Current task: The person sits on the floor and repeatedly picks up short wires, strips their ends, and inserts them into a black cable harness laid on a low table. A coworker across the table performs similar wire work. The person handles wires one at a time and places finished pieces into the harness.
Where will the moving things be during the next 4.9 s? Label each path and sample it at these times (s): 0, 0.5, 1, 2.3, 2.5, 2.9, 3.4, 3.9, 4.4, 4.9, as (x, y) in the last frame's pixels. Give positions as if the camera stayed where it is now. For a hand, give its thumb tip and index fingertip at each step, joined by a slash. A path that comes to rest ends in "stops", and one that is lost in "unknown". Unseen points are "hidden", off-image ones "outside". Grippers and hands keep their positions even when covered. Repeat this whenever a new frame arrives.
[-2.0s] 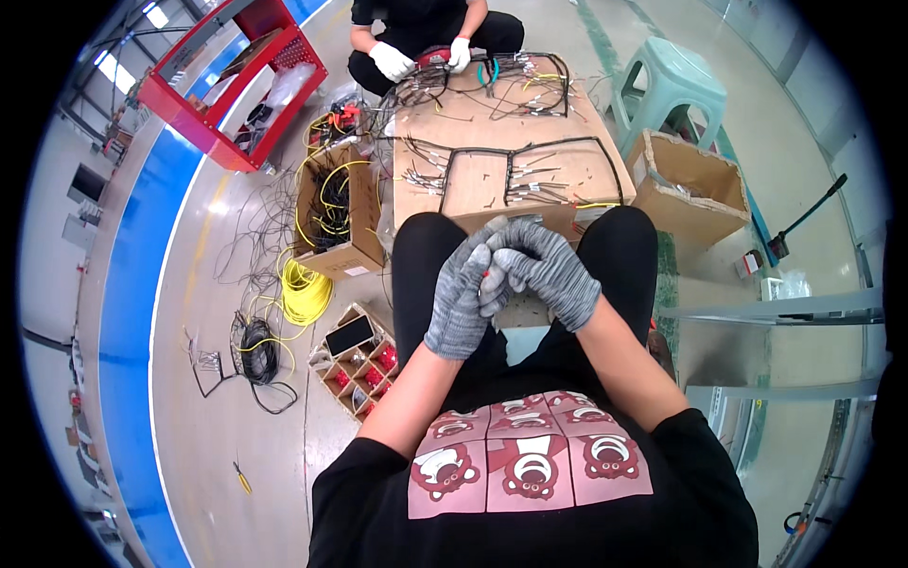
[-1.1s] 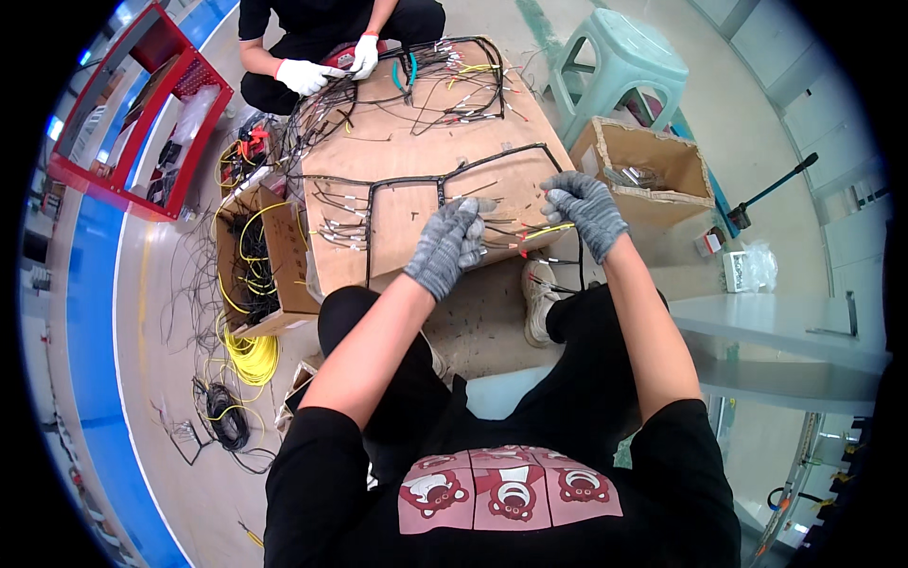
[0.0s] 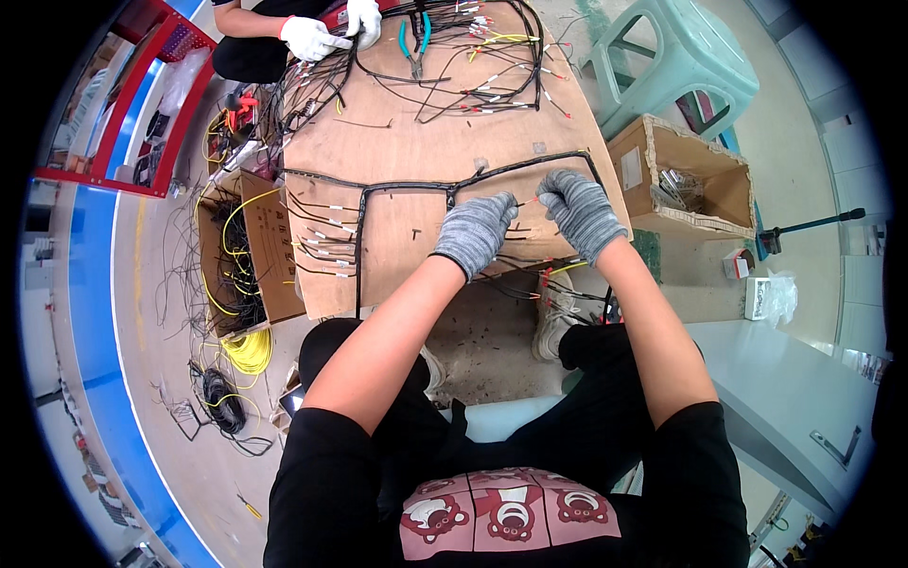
left hand: (514, 211)/(503, 209) (512, 209)/(503, 207) (512, 209)/(502, 208) (509, 214)/(519, 217) (510, 219)/(515, 217) (511, 228)/(504, 222) (506, 224)/(499, 221) (512, 216)/(520, 213) (516, 205)/(529, 203) (505, 221)/(508, 216)
right hand: (544, 195)/(546, 190) (544, 194)/(546, 192) (530, 200)/(531, 197) (560, 224)/(562, 223) (560, 219)/(562, 218) (546, 225)/(549, 224) (533, 223)/(537, 221) (545, 224)/(544, 216) (520, 245)/(525, 233) (564, 220)/(570, 224)

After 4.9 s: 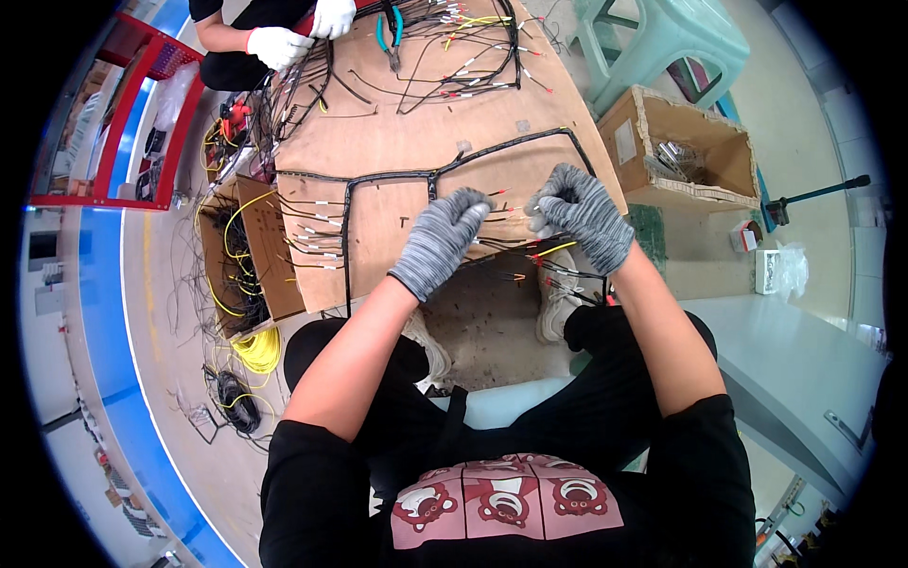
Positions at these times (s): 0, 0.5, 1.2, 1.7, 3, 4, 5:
black branched cable harness: (433, 183) (432, 185) (434, 184) (435, 185) (433, 148) (423, 153) (423, 147)
left hand: (482, 206)/(486, 201) (496, 224)/(485, 220) (496, 221)/(487, 219) (494, 222)/(490, 217) (359, 164)/(354, 170) (491, 174)/(504, 190) (498, 174)/(490, 173)
right hand: (540, 201)/(547, 204) (534, 210)/(531, 206) (531, 208)/(532, 204) (516, 212)/(517, 207) (569, 107)/(576, 101) (502, 206)/(504, 196) (540, 156)/(537, 153)

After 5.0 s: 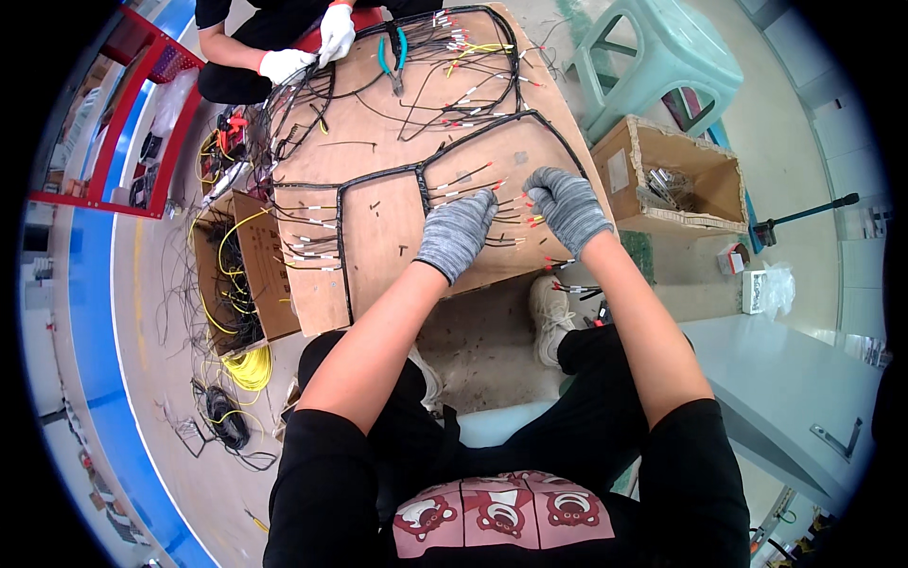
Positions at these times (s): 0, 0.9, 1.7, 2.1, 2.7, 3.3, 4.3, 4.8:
left hand: (493, 205)/(485, 204) (489, 203)/(481, 202) (482, 179)/(496, 207) (496, 190)/(506, 203) (492, 217)/(492, 207) (492, 211)/(485, 209) (494, 211)/(484, 210) (486, 179)/(505, 201)
right hand: (534, 190)/(532, 186) (514, 193)/(516, 191) (495, 226)/(496, 208) (505, 215)/(515, 207) (561, 190)/(552, 189) (526, 197)/(526, 195) (509, 205)/(510, 204) (520, 197)/(519, 190)

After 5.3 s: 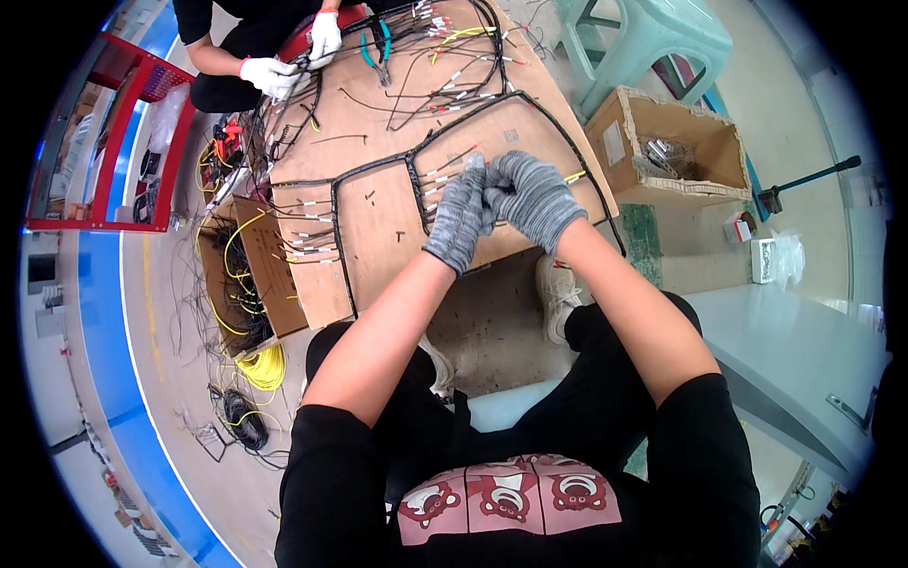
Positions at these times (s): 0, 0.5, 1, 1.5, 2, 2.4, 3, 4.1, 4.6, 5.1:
left hand: (479, 153)/(495, 180) (496, 191)/(495, 187) (485, 202)/(485, 196) (483, 198)/(474, 194) (479, 197)/(471, 193) (479, 196)/(471, 193) (481, 190)/(473, 185) (471, 155)/(487, 180) (491, 206)/(495, 198) (489, 198)/(480, 196)
right hand: (488, 193)/(492, 184) (537, 166)/(538, 161) (538, 176)/(538, 173) (518, 182)/(518, 181) (517, 181)/(516, 179) (516, 180)/(514, 175) (506, 186)/(506, 185) (482, 192)/(486, 179) (544, 174)/(543, 171) (530, 188)/(532, 184)

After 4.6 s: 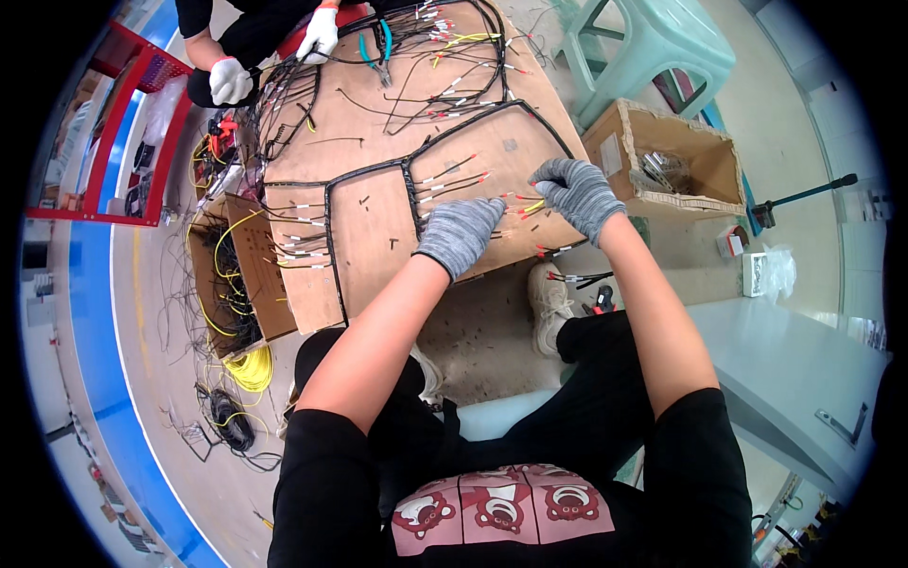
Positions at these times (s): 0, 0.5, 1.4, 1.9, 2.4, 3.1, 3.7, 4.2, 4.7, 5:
left hand: (486, 216)/(489, 208) (484, 208)/(475, 205) (483, 206)/(474, 204) (483, 204)/(478, 203) (475, 165)/(493, 199) (487, 212)/(486, 211) (486, 223)/(473, 219) (486, 219)/(471, 218) (486, 219)/(476, 216) (484, 184)/(492, 194)
right hand: (541, 186)/(539, 183) (526, 199)/(528, 195) (521, 197)/(522, 193) (515, 194)/(517, 186) (484, 210)/(484, 198) (529, 207)/(533, 205) (522, 215)/(525, 213) (517, 214)/(518, 212) (520, 204)/(523, 200) (498, 207)/(500, 196)

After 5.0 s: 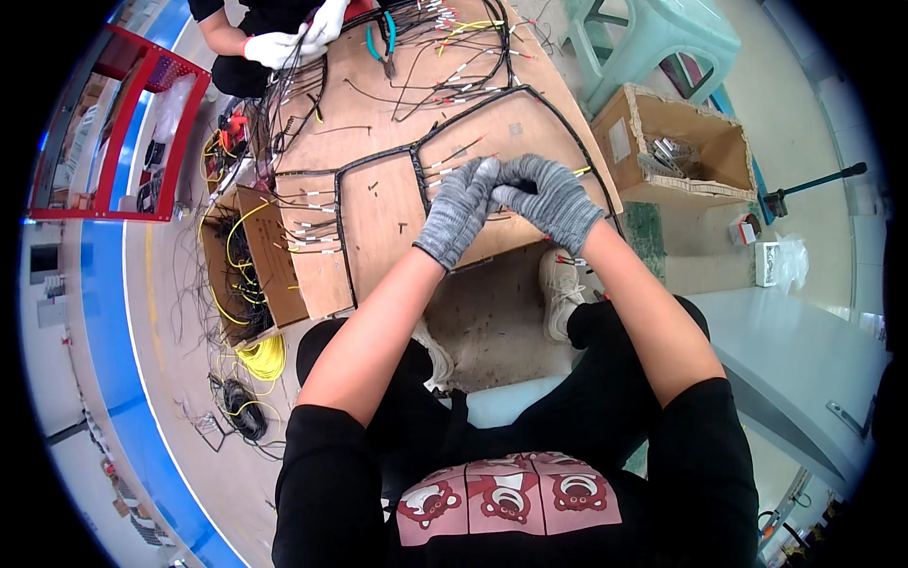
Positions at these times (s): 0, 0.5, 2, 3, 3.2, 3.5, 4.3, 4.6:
left hand: (490, 166)/(499, 177) (496, 168)/(508, 178) (483, 227)/(488, 216) (491, 221)/(488, 216) (491, 215)/(491, 201) (475, 282)/(463, 233) (392, 311)/(367, 265) (338, 202)/(327, 189)
right hand: (504, 188)/(507, 178) (498, 202)/(498, 182) (534, 210)/(536, 206) (518, 206)/(522, 202) (540, 181)/(548, 179) (476, 283)/(480, 270) (413, 274)/(413, 269) (409, 190)/(412, 186)

